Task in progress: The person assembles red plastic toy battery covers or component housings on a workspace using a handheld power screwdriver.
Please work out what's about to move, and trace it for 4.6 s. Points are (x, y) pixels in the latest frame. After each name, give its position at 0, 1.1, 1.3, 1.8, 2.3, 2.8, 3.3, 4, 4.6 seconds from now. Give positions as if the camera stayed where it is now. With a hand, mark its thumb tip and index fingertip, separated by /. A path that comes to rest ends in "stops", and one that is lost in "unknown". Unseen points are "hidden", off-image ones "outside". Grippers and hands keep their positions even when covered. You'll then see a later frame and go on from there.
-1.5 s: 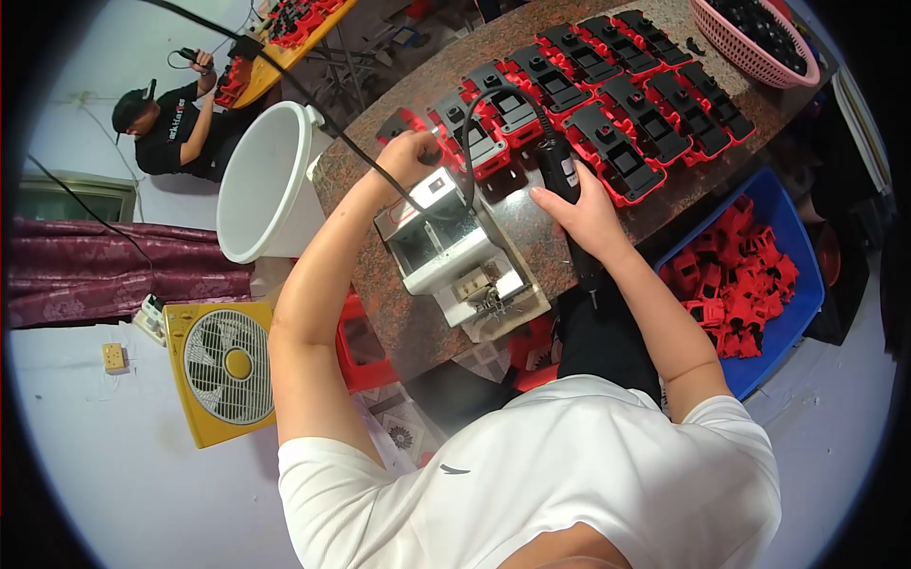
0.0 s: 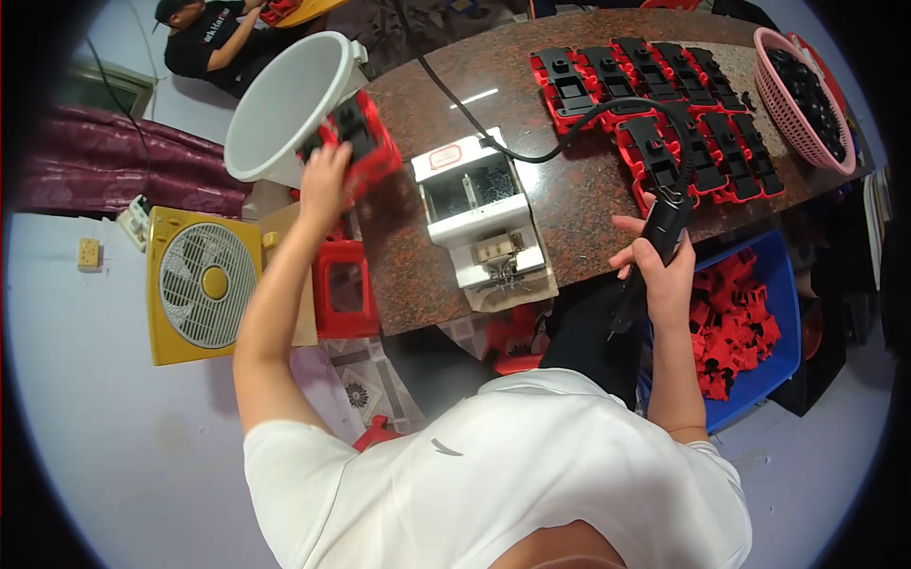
black corded power screwdriver: (651, 253) (525, 267) (585, 282) (586, 242) stops
red and black plastic housing: (364, 139) (407, 268) (406, 269) (381, 246) (385, 243) (390, 242) (391, 240) (388, 236) (380, 237)
red and black plastic housing: (325, 145) (395, 167) stops
left hand: (364, 174)/(355, 148) (442, 293)/(436, 268) (379, 274)/(367, 258) (341, 227)/(333, 225) (347, 205)/(344, 204) (362, 219)/(363, 220) (367, 222)/(371, 225) (361, 213)/(370, 220) (367, 205)/(373, 210)
right hand: (632, 236)/(643, 199) (507, 283)/(519, 241) (558, 290)/(569, 267) (578, 200)/(568, 211) (561, 208)/(559, 217) stops

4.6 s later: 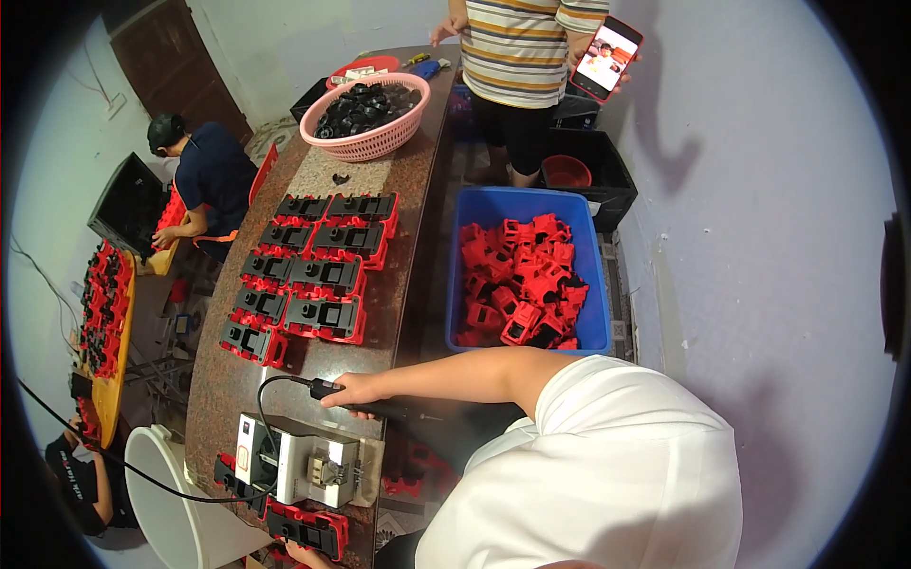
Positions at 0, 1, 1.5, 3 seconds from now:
black corded power screwdriver: (359, 398) (357, 403) (374, 390) (294, 469)
red and black plastic housing: (306, 529) (317, 529) (318, 509) (328, 516)
left hand: (275, 521)/(283, 520) (288, 534)/(296, 532) (284, 531)/(282, 537) (311, 519)/(296, 524)
right hand: (322, 404)/(337, 405) (323, 400)/(339, 402) (336, 382)/(342, 389) (284, 492)/(257, 457)

